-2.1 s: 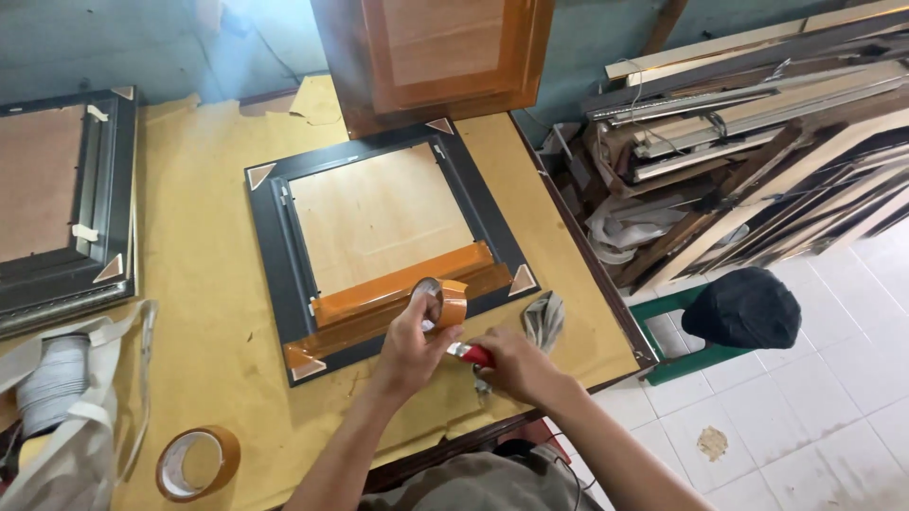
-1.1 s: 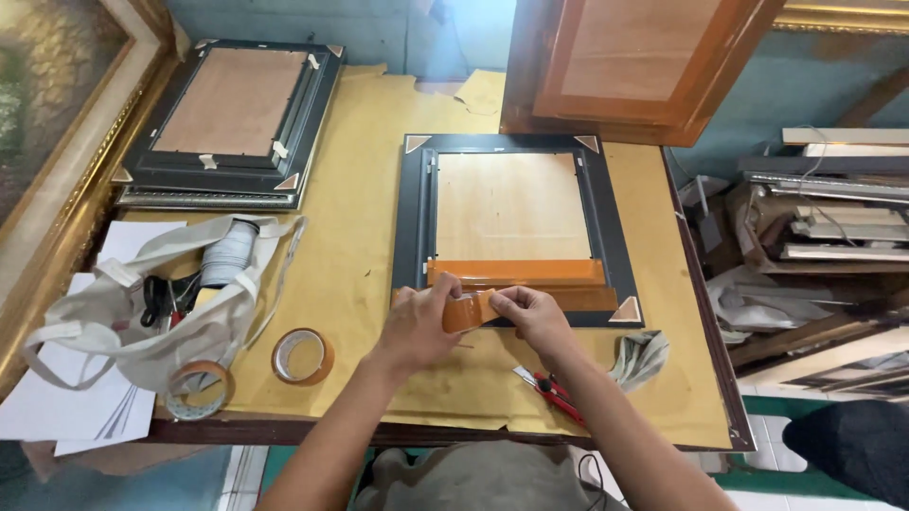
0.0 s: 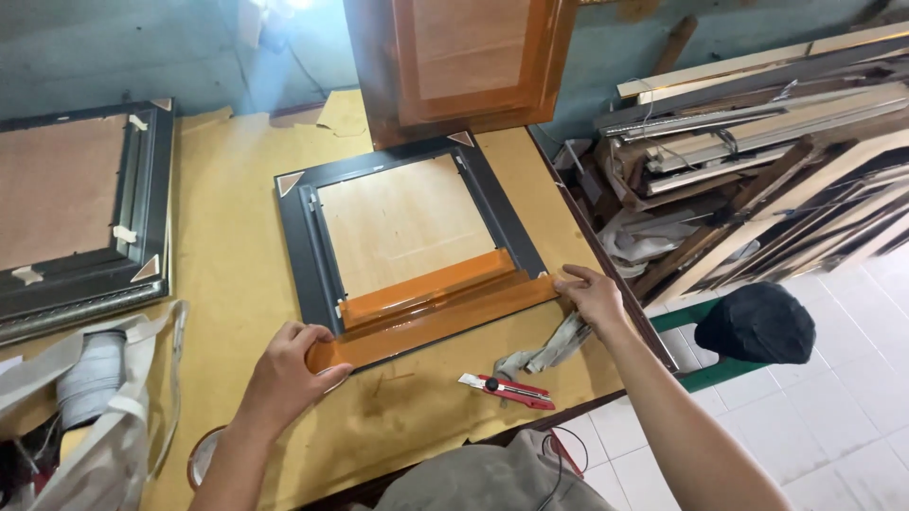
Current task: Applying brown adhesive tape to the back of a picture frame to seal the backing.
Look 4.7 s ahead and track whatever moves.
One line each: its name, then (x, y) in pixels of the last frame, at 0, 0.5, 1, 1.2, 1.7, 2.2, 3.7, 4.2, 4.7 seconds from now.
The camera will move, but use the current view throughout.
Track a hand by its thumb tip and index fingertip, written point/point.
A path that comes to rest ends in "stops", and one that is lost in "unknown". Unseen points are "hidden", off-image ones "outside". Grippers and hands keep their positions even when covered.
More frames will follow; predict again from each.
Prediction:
brown adhesive tape roll: (327, 359) (333, 354) (336, 355) (336, 353) (336, 355) (334, 359) (281, 379) (285, 375) (289, 371)
left hand: (349, 370)/(332, 341) (350, 367)/(332, 344) (353, 368)/(334, 342) (353, 368)/(334, 341) (355, 368)/(334, 349) (356, 369)/(334, 348) (308, 386)/(296, 362) stops
right hand: (555, 283)/(563, 271) (550, 282)/(565, 264) (550, 283)/(567, 265) (550, 283)/(568, 265) (551, 267)/(558, 288) (552, 271)/(561, 296) (544, 274)/(554, 291) stops

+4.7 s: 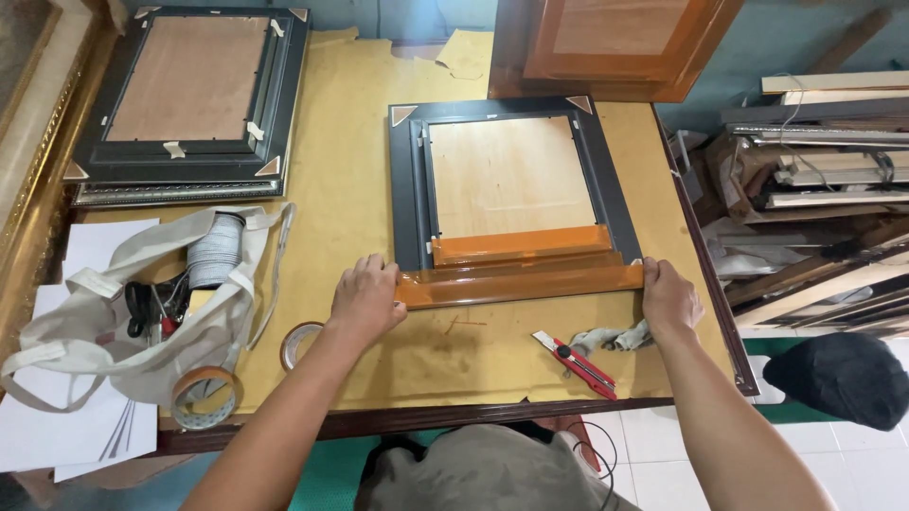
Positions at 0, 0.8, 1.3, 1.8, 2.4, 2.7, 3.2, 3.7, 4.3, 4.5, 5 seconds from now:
grey cloth rag: (612, 338) (642, 337) (621, 273) (521, 285) (507, 281) (624, 268) (489, 281) (603, 269) (578, 281) (617, 273) (632, 263)
left hand: (397, 306)/(392, 287) (403, 304)/(396, 284) (407, 302)/(397, 283) (407, 302)/(398, 283) (408, 302)/(397, 282) (432, 297)/(432, 261) (466, 354)/(470, 298) (475, 359)/(470, 320) (474, 381)/(465, 329) (498, 369)/(490, 335) (597, 334)/(589, 285)
right hand: (647, 261)/(648, 281) (645, 330)/(652, 336) (633, 291)/(624, 277) (531, 312)/(523, 295) (513, 310)/(507, 291) (622, 288)/(616, 279) (501, 301)/(494, 282) (612, 292)/(605, 277) (586, 329)/(578, 277) (618, 323)/(621, 272) (650, 307)/(643, 264)

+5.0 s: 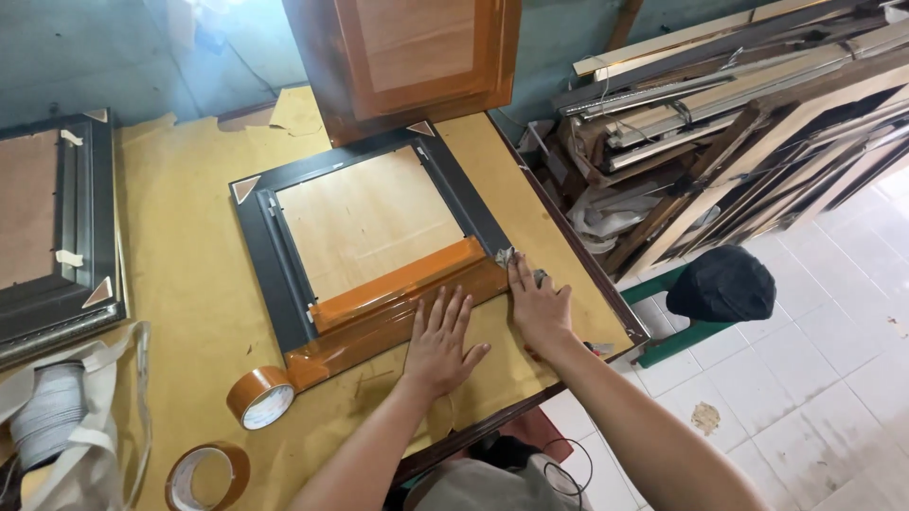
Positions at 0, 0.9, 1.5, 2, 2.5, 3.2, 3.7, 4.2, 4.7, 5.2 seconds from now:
brown adhesive tape roll: (261, 397) (261, 397) (264, 392) (258, 384) (263, 372) (250, 392) (256, 389) (255, 387) (247, 389) (247, 393)
grey cloth rag: (511, 261) (512, 277) (431, 309) (355, 337) (384, 321) (384, 322) (352, 343) (302, 363) (302, 369) (337, 365)
left hand: (490, 345)/(470, 300) (496, 359)/(470, 299) (277, 379)/(224, 360) (263, 370)/(236, 361) (284, 375)/(259, 347) (254, 378)/(251, 375) (265, 374)/(260, 373) (264, 372)/(259, 371) (258, 377)/(252, 377) (255, 379)/(250, 379)
right hand: (528, 301)/(512, 263) (522, 323)/(506, 285) (443, 353)/(424, 320) (374, 378)/(356, 348) (408, 355)/(387, 328) (414, 350)/(386, 326) (377, 381)/(349, 348) (334, 397)/(303, 370) (332, 398)/(299, 379) (358, 378)/(334, 373)

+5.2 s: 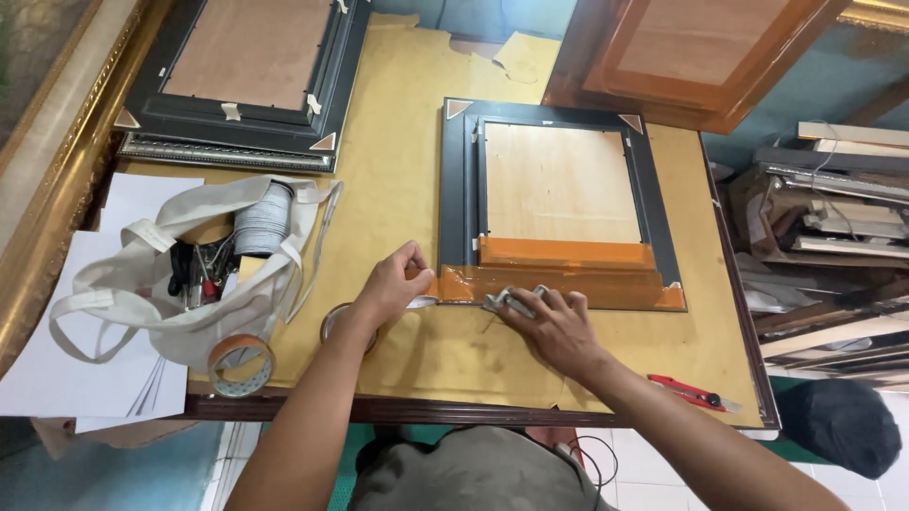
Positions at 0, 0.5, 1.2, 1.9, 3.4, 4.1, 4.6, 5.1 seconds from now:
red utility knife: (690, 393) (690, 393) (690, 393) (690, 393) (690, 393) (703, 371) (701, 238) (507, 284)
grey cloth rag: (507, 301) (478, 286) (475, 288) (457, 295) (627, 299) (626, 330) stops
left hand: (431, 278)/(424, 276) (435, 279)/(427, 275) (434, 278)/(426, 276) (435, 273)/(425, 269) (562, 323)/(566, 302) (699, 374)/(715, 352) (583, 337)/(589, 310) (433, 315)/(433, 288)
right hand: (520, 321)/(502, 307) (489, 311)/(475, 288) (475, 307)/(466, 295) (458, 317)/(453, 311) (628, 328)/(622, 306) (730, 386)/(732, 374) (736, 287)/(729, 238) (508, 303)/(508, 276)

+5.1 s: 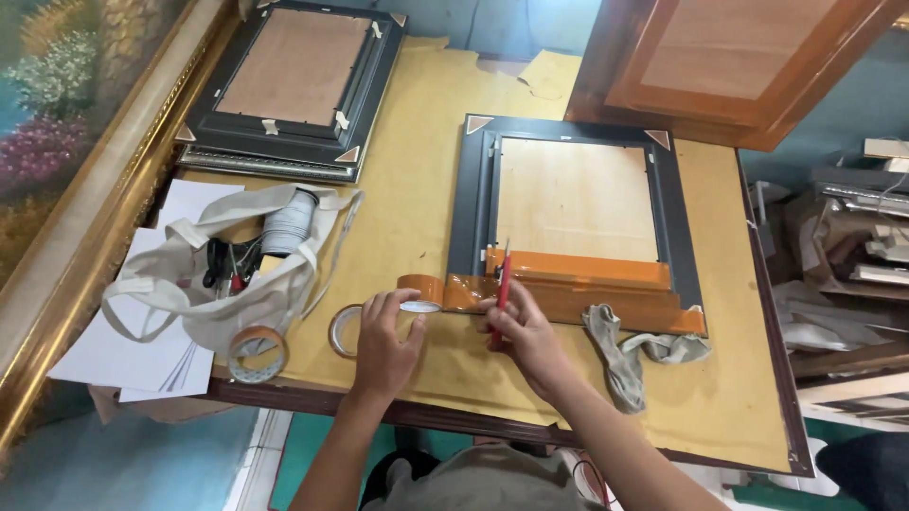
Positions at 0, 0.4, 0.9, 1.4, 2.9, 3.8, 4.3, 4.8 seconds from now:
brown adhesive tape roll: (420, 292) (417, 293) (416, 293) (415, 293) (399, 327) (399, 327) hidden hidden
red utility knife: (501, 295) (473, 312) (456, 309) (454, 306) (512, 375) stops
grey cloth rag: (631, 352) (631, 352) (631, 352) (631, 352) (670, 350) (661, 370) (654, 278) (524, 258)
left hand: (418, 320)/(419, 293) (418, 304)/(421, 276) (413, 300)/(417, 277) (412, 300)/(415, 275) (474, 328)/(467, 297) (479, 303)/(461, 262) (467, 312)/(451, 274) (468, 311)/(452, 273)
right hand: (491, 312)/(497, 286) (446, 337)/(458, 341) (434, 332)/(442, 339) (425, 348)/(442, 345) (578, 351)/(576, 346) (646, 372)/(656, 392) (626, 298)/(627, 268) (506, 290)/(502, 264)

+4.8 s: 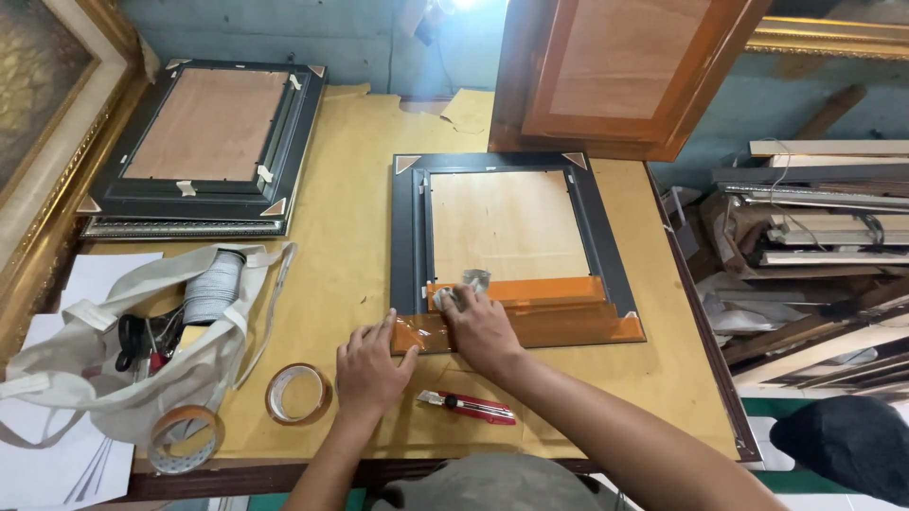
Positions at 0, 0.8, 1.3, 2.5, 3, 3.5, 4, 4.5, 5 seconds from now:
grey cloth rag: (463, 288) (579, 296) (447, 289) (577, 326) (605, 323) (550, 316) (439, 336) (505, 337) (625, 353)
left hand: (414, 350)/(393, 313) (417, 351)/(397, 314) (415, 346)/(396, 312) (418, 348)/(398, 311) (421, 346)/(399, 310) (398, 344)/(390, 334) (388, 344)/(388, 333) stops
right hand: (450, 322)/(443, 297) (566, 325)/(558, 302) (457, 321)/(440, 302) (579, 327)/(566, 291) (599, 315)/(586, 280) (532, 352)/(523, 317) (409, 356)/(395, 329) (488, 363)/(476, 338) (611, 349)/(598, 329)

